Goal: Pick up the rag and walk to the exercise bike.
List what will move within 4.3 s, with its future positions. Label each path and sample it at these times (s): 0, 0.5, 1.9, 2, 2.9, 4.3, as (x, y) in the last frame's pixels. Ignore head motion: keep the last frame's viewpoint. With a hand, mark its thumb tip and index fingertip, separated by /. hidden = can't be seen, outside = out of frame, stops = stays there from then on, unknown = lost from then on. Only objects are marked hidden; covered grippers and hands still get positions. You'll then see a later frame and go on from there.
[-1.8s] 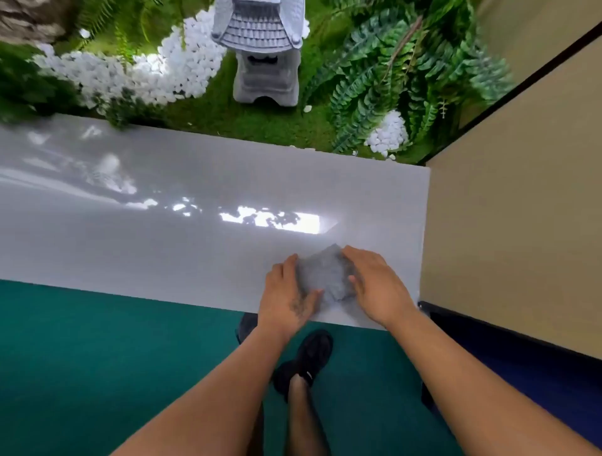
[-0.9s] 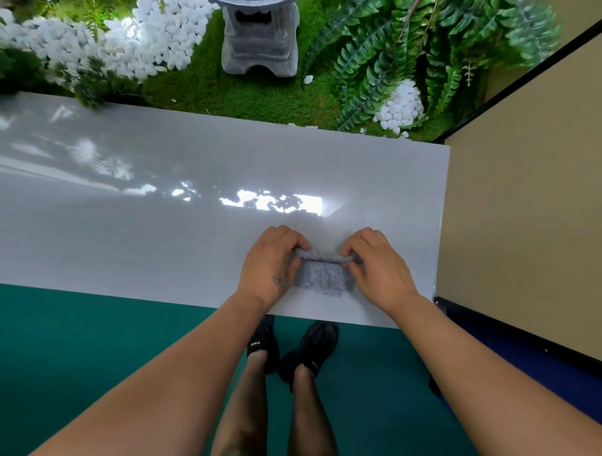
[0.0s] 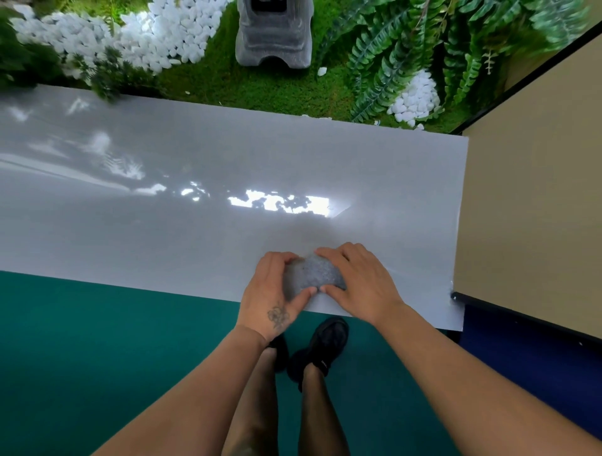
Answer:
gray rag: (312, 275) (330, 283) hidden hidden hidden hidden
left hand: (315, 288)/(295, 260) (297, 293)/(284, 269) unknown

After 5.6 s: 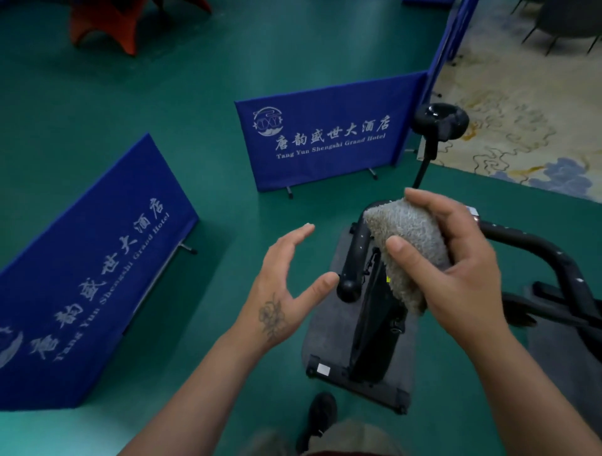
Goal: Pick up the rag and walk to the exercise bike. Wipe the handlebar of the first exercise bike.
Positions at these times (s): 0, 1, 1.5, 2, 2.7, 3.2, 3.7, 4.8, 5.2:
gray rag: (409, 244) (371, 213) (288, 299) (257, 275) (332, 264) (336, 268) (340, 264) (348, 249) (347, 252)
left hand: (332, 273)/(313, 229) (325, 218)/(355, 191) (280, 248)/(324, 218) (267, 241)/(317, 220) (342, 201)/(390, 179) (365, 198)/(419, 178) (360, 213)/(416, 191) (360, 214)/(416, 197) (361, 214)/(416, 198)
right hand: (395, 240)/(411, 197) (362, 210)/(405, 189) (289, 290)/(328, 286) (260, 266)/(292, 271) (325, 259)/(353, 267) (329, 263)/(356, 272) (331, 264)/(358, 268) (342, 246)/(365, 255) (342, 249)/(364, 257)

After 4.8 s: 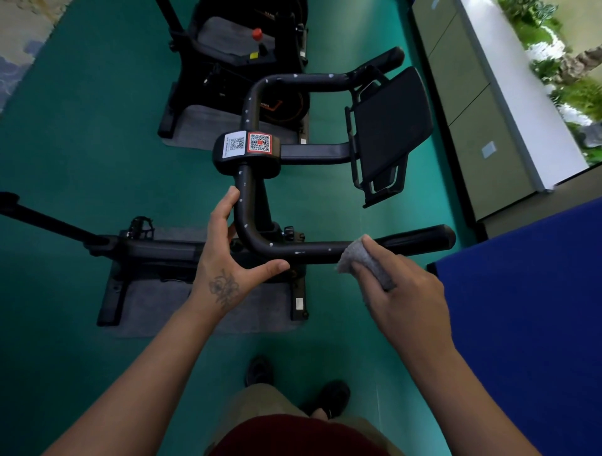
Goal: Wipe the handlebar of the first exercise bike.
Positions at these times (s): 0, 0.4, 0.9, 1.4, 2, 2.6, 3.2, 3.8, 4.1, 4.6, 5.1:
gray rag: (363, 260) (369, 259) (372, 260) (345, 259) (337, 259) (328, 260) (319, 262) (302, 263) (305, 267) (299, 269) (291, 268)
left hand: (287, 262)/(238, 193) (286, 261)/(239, 193) (287, 261)/(238, 194) (287, 261)/(237, 194) (287, 262)/(237, 194) (291, 262)/(238, 190) (267, 265)/(233, 186) (238, 274)/(231, 182) (236, 275)/(231, 184) (215, 196)/(228, 120) (219, 202)/(253, 135)
right hand: (358, 269)/(368, 237) (364, 267)/(373, 238) (370, 265)/(377, 238) (343, 264)/(352, 235) (334, 265)/(343, 237) (328, 268)/(332, 239) (310, 268)/(319, 244) (300, 261)/(309, 239) (303, 262)/(313, 246) (299, 261)/(304, 246) (293, 261)/(304, 247)

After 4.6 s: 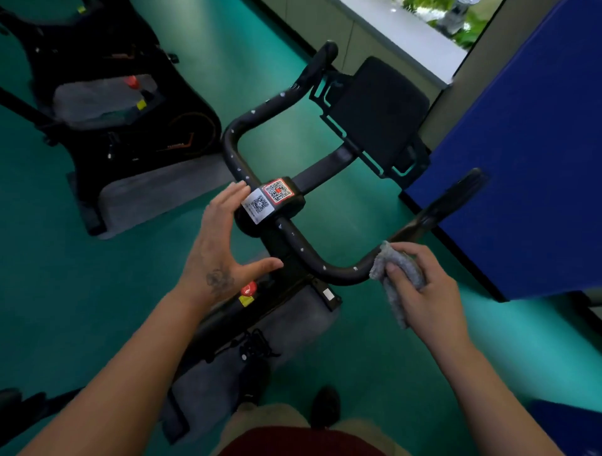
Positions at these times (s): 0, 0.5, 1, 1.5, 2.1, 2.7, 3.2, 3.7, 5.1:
gray rag: (396, 273) (389, 277) (380, 282) (378, 281) (382, 277) (374, 275) (360, 280) (353, 281) (298, 243)
left hand: (283, 262)/(246, 189) (284, 264)/(269, 188) (285, 267)/(270, 188) (295, 263)/(271, 188) (295, 260)/(272, 189) (295, 262)/(271, 189) stops
right hand: (388, 266)/(388, 253) (383, 270)/(388, 253) (372, 271)/(380, 257) (371, 271)/(377, 257) (379, 269)/(379, 254) (368, 267)/(366, 256) (354, 277)/(357, 262) (344, 279)/(349, 264) (291, 239)/(303, 233)

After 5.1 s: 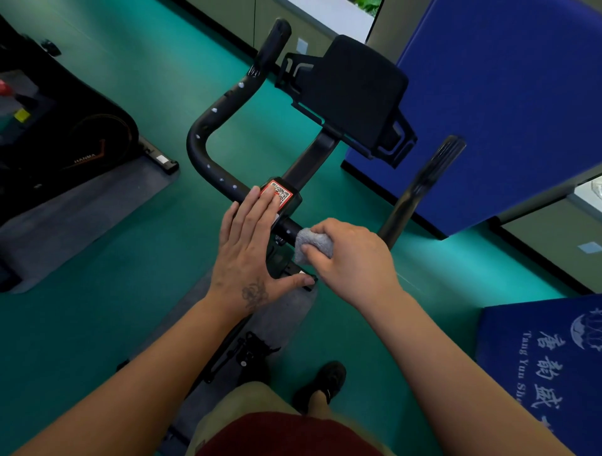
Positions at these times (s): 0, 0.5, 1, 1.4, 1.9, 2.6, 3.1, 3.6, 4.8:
gray rag: (313, 244) (309, 245) (317, 249) (293, 233) (354, 268) (436, 217) (380, 264) (379, 265) (419, 196)
left hand: (314, 268)/(268, 196) (314, 267)/(268, 196) (312, 268)/(268, 196) (309, 267)/(268, 197) (309, 267)/(269, 196) (311, 257)/(275, 197) (372, 273)/(368, 243) (388, 281)/(364, 236) (420, 206)/(394, 185)
right hand: (306, 243)/(313, 232) (303, 245)/(310, 231) (311, 248)/(319, 232) (288, 232)/(295, 218) (348, 271)/(348, 260) (432, 220)/(445, 193) (392, 268)/(387, 245) (432, 234)/(424, 230) (479, 225)/(474, 228)

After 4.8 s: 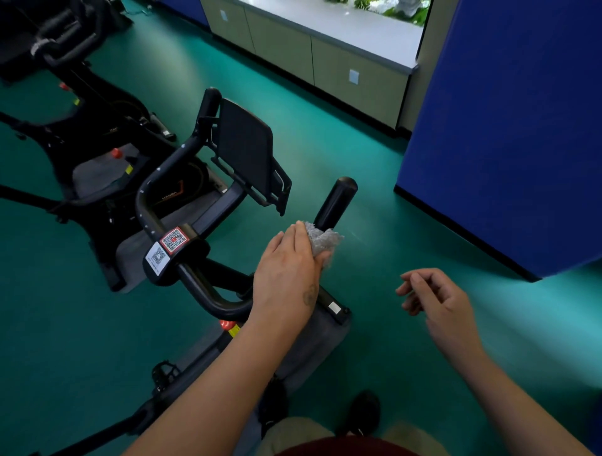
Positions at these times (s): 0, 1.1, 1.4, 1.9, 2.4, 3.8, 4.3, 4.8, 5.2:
gray rag: (321, 243) (380, 188) (389, 198) (380, 182) (374, 185) (353, 236) (336, 261) (313, 280) (317, 276)
left hand: (319, 253)/(293, 230) (389, 203)/(366, 138) (381, 194)/(345, 152) (336, 250)/(311, 210) (338, 266)/(310, 216) (318, 282)/(298, 222) (304, 290)/(289, 228) (279, 311)/(269, 240) (247, 329)/(254, 251)
right hand: (416, 278)/(405, 282) (384, 197)/(389, 141) (369, 223)/(376, 178) (368, 174)/(372, 159) (363, 180)/(365, 165) (341, 230)/(361, 222) (324, 250)/(343, 246) (304, 270)/(323, 269) (308, 267)/(327, 269)

